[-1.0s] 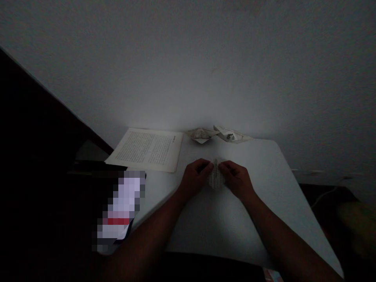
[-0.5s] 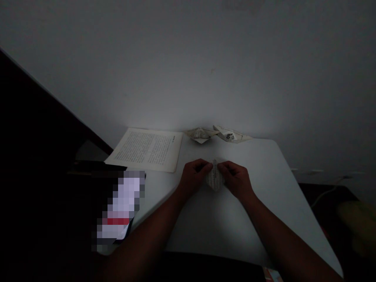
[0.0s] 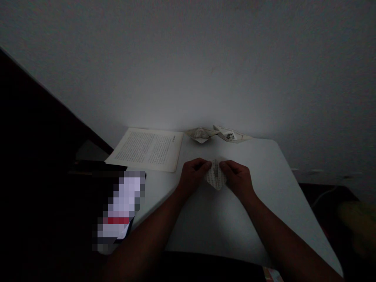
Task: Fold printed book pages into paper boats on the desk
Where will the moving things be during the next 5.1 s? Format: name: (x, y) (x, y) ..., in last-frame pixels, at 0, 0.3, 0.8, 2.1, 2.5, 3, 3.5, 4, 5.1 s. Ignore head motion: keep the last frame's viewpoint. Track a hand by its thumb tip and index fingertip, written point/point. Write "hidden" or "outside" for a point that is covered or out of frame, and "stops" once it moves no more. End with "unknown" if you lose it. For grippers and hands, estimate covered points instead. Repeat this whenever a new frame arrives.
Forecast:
printed paper boat: (216, 175) (217, 172) (223, 165) (241, 173) (229, 176) (224, 171) (216, 163) (217, 162) (215, 157)
left hand: (212, 164)/(211, 169) (210, 161)/(210, 167) (209, 162)/(207, 168) (231, 193)/(227, 195) (227, 180)/(224, 176) (220, 173)/(219, 176) (212, 163)/(211, 166) (213, 164)/(213, 167) (208, 164)/(201, 153)
right hand: (221, 164)/(217, 166) (224, 162)/(220, 164) (238, 156)/(233, 158) (260, 151)/(256, 155) unknown

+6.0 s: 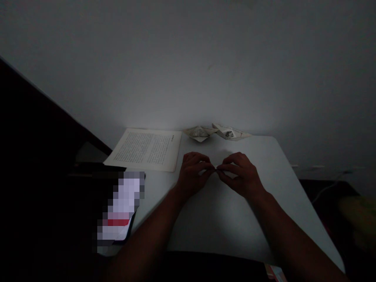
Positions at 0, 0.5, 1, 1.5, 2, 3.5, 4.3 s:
left hand: (215, 170)/(214, 169) (214, 170)/(212, 169) (214, 171)/(211, 170) (213, 171)/(210, 170) (211, 169)/(208, 168) (213, 163)/(210, 166) (211, 162)/(211, 167)
right hand: (220, 172)/(217, 169) (221, 171)/(219, 169) (223, 171)/(222, 169) (225, 170)/(224, 161) (227, 165)/(230, 158) unknown

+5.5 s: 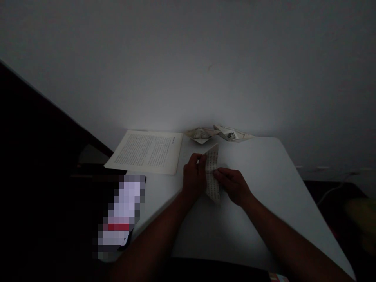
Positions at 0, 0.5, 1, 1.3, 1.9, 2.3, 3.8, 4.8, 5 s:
printed paper boat: (211, 172) (212, 174) (219, 160) (217, 166) (218, 171) (221, 170) (218, 171) (204, 154) (208, 154)
left hand: (204, 156)/(205, 163) (205, 156)/(206, 167) (220, 170)/(214, 156) (215, 171)/(215, 156) (213, 168)/(211, 158) (211, 160)/(211, 152) (204, 158)/(213, 154) (202, 156)/(198, 149) (203, 155)/(200, 151)
right hand: (214, 172)/(214, 183) (217, 171)/(214, 179) (221, 168)/(221, 171) (218, 168)/(220, 171) (221, 167)/(223, 170) (221, 169)/(223, 173) (218, 176)/(216, 171) (220, 171)/(219, 171) (225, 168)/(224, 167)

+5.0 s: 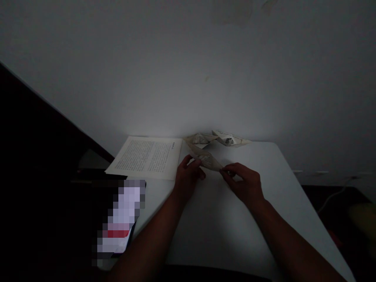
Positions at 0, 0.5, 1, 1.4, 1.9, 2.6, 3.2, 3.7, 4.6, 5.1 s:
printed paper boat: (207, 160) (224, 153) (237, 158) (232, 162) (234, 158) (230, 162) (219, 179) (220, 194) (206, 160) (212, 159)
paper boat with dark picture: (230, 140) (230, 140) (230, 140) (230, 140) (230, 140) (230, 140) (230, 140) (226, 139) (226, 166) (221, 170)
left hand: (202, 161)/(199, 156) (205, 163)/(197, 155) (207, 166)/(201, 159) (209, 169)/(206, 163) (209, 170)/(207, 164) (209, 170)/(207, 164) (206, 167)/(206, 162) (213, 169)/(211, 166) (194, 161)/(193, 154) (207, 168)/(206, 156)
right hand: (224, 173)/(222, 173) (241, 162)/(241, 161) (255, 158)/(255, 151) (241, 162)/(241, 156) (241, 161)/(240, 156) (237, 163)/(237, 157) (231, 161)/(228, 158) (231, 143)/(229, 138) (228, 167)/(227, 161) (223, 168)/(223, 165)

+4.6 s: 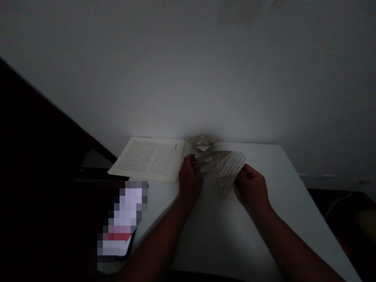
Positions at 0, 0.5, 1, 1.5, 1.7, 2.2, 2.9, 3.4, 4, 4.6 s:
printed paper boat: (209, 162) (215, 161) (220, 177) (216, 164) (208, 163) (234, 150) (236, 150) stops
paper boat with dark picture: (230, 168) (224, 172) (227, 167) (217, 158) (208, 157) (237, 145) (237, 147) (240, 145) stops
left hand: (197, 162)/(196, 156) (210, 171)/(209, 158) (228, 188)/(221, 173) (217, 171)/(208, 165) (205, 161)/(200, 161) (211, 165)/(208, 163) (212, 166)/(208, 164) (212, 167)/(207, 164) (182, 166)/(175, 159) (172, 161)/(173, 164)
right hand: (232, 170)/(231, 164) (226, 171)/(226, 167) (228, 173)/(227, 165) (223, 176)/(223, 164) (222, 178)/(222, 169) (244, 161)/(242, 158) (251, 157)/(252, 149) (252, 156)/(263, 147) (234, 164)/(236, 162) (231, 165)/(232, 163)

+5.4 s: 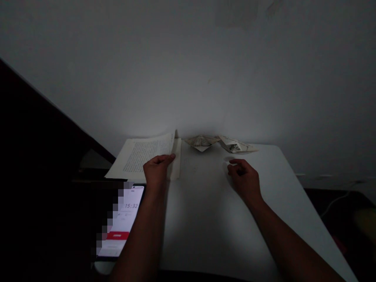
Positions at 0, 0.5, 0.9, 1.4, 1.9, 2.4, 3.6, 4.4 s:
printed book page: (145, 155) (187, 153) (216, 170) (224, 175) (224, 182) (222, 182) (220, 184) (222, 185)
left hand: (174, 155)/(170, 157) (193, 158)/(188, 163) (225, 180)/(226, 177) (212, 168)/(205, 162) (210, 172)/(207, 174) (207, 166)/(207, 172) stops
right hand: (229, 166)/(230, 163) (227, 166)/(221, 161) (237, 162)/(216, 163) (229, 165)/(230, 159) (227, 170)/(232, 159) (227, 170)/(229, 158) (233, 165)/(231, 158) (229, 169)/(235, 155)

